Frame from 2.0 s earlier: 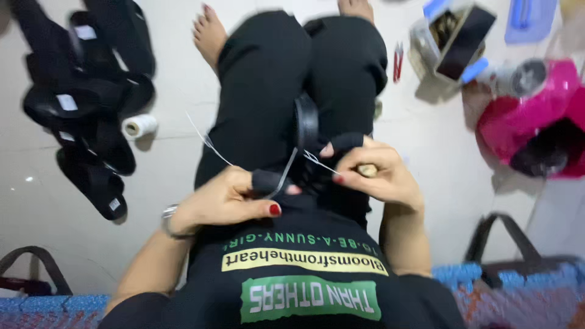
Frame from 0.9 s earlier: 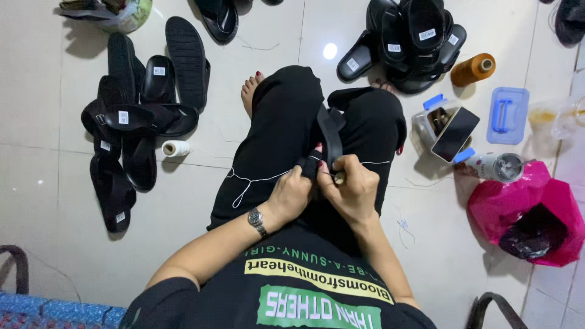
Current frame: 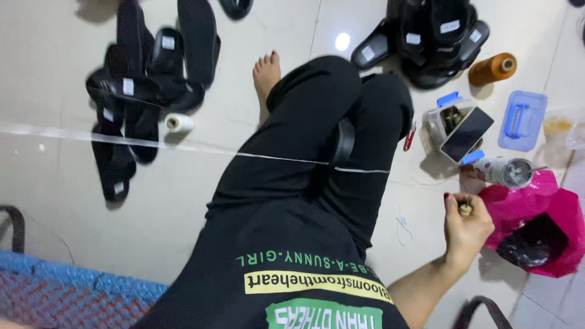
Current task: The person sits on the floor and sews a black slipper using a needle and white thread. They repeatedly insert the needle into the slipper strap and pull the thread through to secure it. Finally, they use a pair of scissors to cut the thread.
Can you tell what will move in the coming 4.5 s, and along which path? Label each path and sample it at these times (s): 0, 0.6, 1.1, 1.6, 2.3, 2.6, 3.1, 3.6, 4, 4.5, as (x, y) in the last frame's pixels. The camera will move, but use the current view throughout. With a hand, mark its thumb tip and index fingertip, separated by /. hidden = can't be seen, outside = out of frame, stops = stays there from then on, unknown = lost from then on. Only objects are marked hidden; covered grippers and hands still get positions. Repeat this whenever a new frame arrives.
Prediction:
black slipper with white stitching: (344, 143) (344, 143) (344, 143) (345, 145) (346, 149) (346, 150) (349, 154) (347, 148) (345, 146) (347, 141)
wooden-handled sewing awl needle: (465, 209) (451, 190) (371, 185) (372, 178) (359, 174) (350, 178) (378, 199) (371, 187) (364, 180) (348, 172)
white sewing thread: (306, 162) (352, 172) (304, 168) (341, 145) stops
right hand: (453, 201)/(456, 202) (427, 191)/(442, 178) (369, 193)/(352, 175) (366, 184)/(349, 170) (351, 187)/(350, 172) (348, 186)/(353, 176) (386, 222)/(377, 196) (366, 200)/(351, 177) (359, 193)/(347, 175) (346, 190)/(344, 170)

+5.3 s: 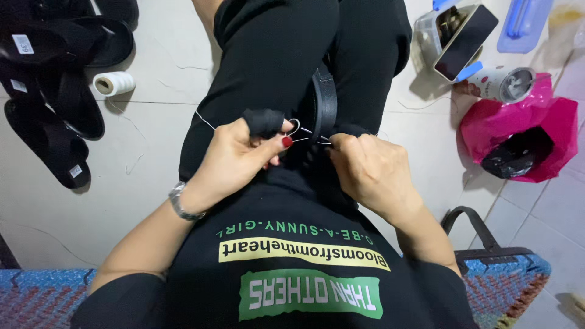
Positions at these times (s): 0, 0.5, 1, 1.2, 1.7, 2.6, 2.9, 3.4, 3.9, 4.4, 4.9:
wooden-handled sewing awl needle: (327, 139) (355, 160) (374, 165) (364, 158) (386, 178) (353, 169) (364, 170) (432, 151) (393, 139) (373, 133) (357, 145)
white sewing thread: (294, 130) (332, 142) (329, 147) (325, 150) (336, 154) (335, 142) (329, 141) (324, 140) (324, 141) (296, 149) (318, 139)
left hand: (291, 146)/(294, 131) (319, 150)/(304, 118) (325, 147)/(308, 120) (324, 145)/(302, 131) (324, 140)/(299, 137) (284, 148)/(283, 111) (266, 135)/(268, 122) (213, 125)/(207, 96) (286, 158)/(292, 123) (252, 205)/(216, 213) (244, 128)/(222, 61)
right hand: (336, 154)/(335, 144) (375, 184)/(353, 161) (339, 168)/(347, 154) (328, 167)/(332, 163) (350, 200)/(356, 199) (354, 164)/(347, 140) (357, 148)/(356, 144) (413, 152)/(425, 141) (372, 152)/(364, 155) (348, 127)/(351, 135) (364, 163)/(354, 137)

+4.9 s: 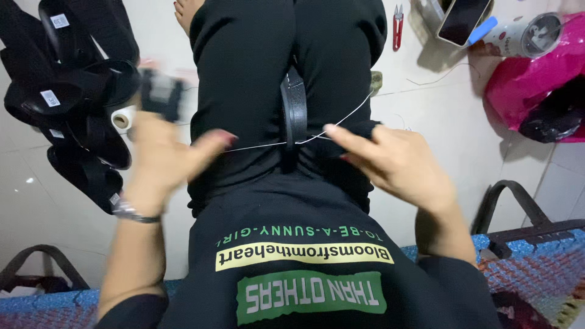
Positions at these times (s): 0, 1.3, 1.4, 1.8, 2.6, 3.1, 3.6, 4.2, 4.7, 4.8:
wooden-handled sewing awl needle: (342, 141) (306, 140) (305, 135) (303, 141) (302, 139) (363, 178) (349, 167) (353, 170) (315, 162) (328, 158)
white sewing thread: (302, 142) (302, 142) (302, 142) (284, 152) (284, 140) (308, 146) (308, 155) (311, 151) (302, 143) (306, 140)
left hand: (228, 143)/(195, 84) (295, 162)/(284, 99) (275, 155)/(264, 125) (277, 174)/(278, 172) (280, 158)/(277, 145) (292, 160)/(262, 130) (300, 156)/(289, 131) (303, 157)/(293, 135) (270, 152)/(267, 136) (267, 149)/(265, 135)
right hand: (354, 158)/(336, 133) (316, 156)/(297, 140) (319, 157)/(304, 139) (318, 155)/(313, 151) (311, 153)/(311, 142) (345, 189)/(339, 156) (317, 179)/(319, 175) (329, 175)/(327, 171) (326, 147)/(319, 141) (332, 149)/(326, 145)

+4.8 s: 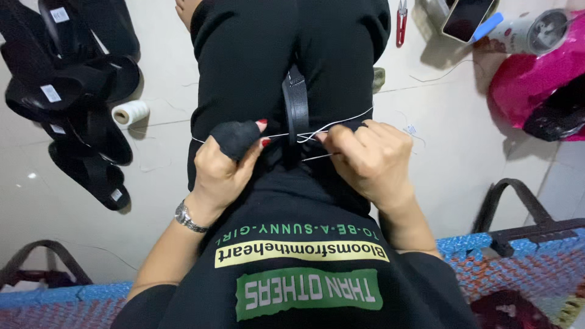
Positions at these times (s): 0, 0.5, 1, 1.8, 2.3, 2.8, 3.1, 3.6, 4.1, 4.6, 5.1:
black slipper with white stitching: (295, 104) (295, 104) (295, 104) (295, 104) (295, 104) (279, 72) (283, 102) (286, 102) (291, 108) stops
wooden-handled sewing awl needle: (327, 155) (495, 138) (353, 153) (380, 107) (353, 127) (292, 158) (356, 134) (328, 142) (332, 149) (310, 144) (304, 142)
white sewing thread: (305, 137) (289, 147) (295, 144) (279, 128) (287, 123) (341, 118) (298, 137) (265, 143) (265, 143) (265, 143) (273, 139)
left hand: (266, 146)/(264, 132) (144, 125)/(119, 126) (264, 191)/(270, 169) (180, 178)/(169, 190) (263, 152)/(235, 111) (282, 139)/(265, 118) (228, 133)/(225, 108) (289, 159)/(274, 104) (296, 159)/(284, 110) (295, 165)/(279, 114) (275, 158)/(275, 143)
right hand: (331, 147)/(326, 142) (477, 115)/(477, 105) (326, 161)/(324, 157) (351, 102)/(355, 107) (328, 119)/(332, 92) (265, 152)/(268, 111) (341, 143)/(333, 109) (321, 153)/(297, 140) (335, 167)/(302, 141) (311, 157)/(298, 141) (316, 153)/(315, 145)

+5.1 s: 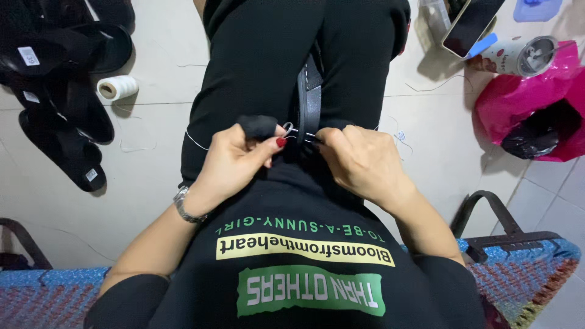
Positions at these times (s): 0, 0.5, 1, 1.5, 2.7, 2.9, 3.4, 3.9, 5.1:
black slipper with white stitching: (310, 99) (311, 100) (309, 95) (308, 96) (306, 100) (306, 100) (306, 100) (308, 70) (302, 71)
wooden-handled sewing awl needle: (315, 136) (371, 176) (358, 159) (344, 157) (355, 161) (391, 136) (407, 114) (304, 132) (327, 140)
white sewing thread: (289, 130) (317, 144) (316, 146) (316, 165) (307, 146) (319, 144) (298, 141) (283, 132) (283, 132)
left hand: (286, 149)/(287, 133) (315, 149)/(299, 118) (313, 152)/(285, 141) (315, 165)/(290, 146) (275, 179)/(249, 168) (281, 172)/(280, 146) (192, 184)/(194, 176) (291, 149)/(276, 130) (281, 148)/(271, 83)
right hand: (326, 148)/(326, 140) (379, 185)/(353, 156) (323, 165)/(327, 156) (318, 186)/(323, 180) (334, 162)/(330, 149) (365, 155)/(362, 156) (378, 97)/(379, 96) (289, 129)/(305, 79) (326, 152)/(302, 134)

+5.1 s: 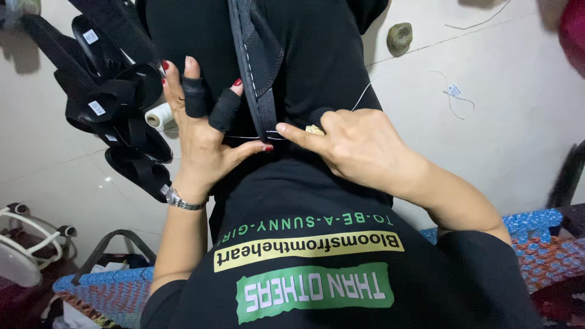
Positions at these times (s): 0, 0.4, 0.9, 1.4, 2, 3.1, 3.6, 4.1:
black slipper with white stitching: (258, 69) (261, 68) (260, 76) (231, 78) (224, 85) (224, 85) (219, 93) (217, 91)
wooden-handled sewing awl needle: (314, 131) (316, 128) (322, 134) (298, 124) (315, 128) (336, 137) (329, 136) (304, 133)
white sewing thread: (251, 137) (251, 137) (251, 137) (251, 137) (252, 161) (222, 159) stops
left hand: (273, 147)/(241, 87) (277, 147)/(250, 87) (280, 151)/(263, 93) (269, 152)/(263, 82) (261, 182)/(255, 174) (246, 166)/(164, 97) (271, 165)/(265, 98) (275, 167)/(267, 94)
right hand: (317, 144)/(282, 132) (321, 143)/(285, 129) (329, 147)/(294, 133) (313, 136)/(291, 129) (330, 144)/(326, 134) (337, 145)/(307, 136) (330, 144)/(302, 139) (315, 143)/(295, 137)

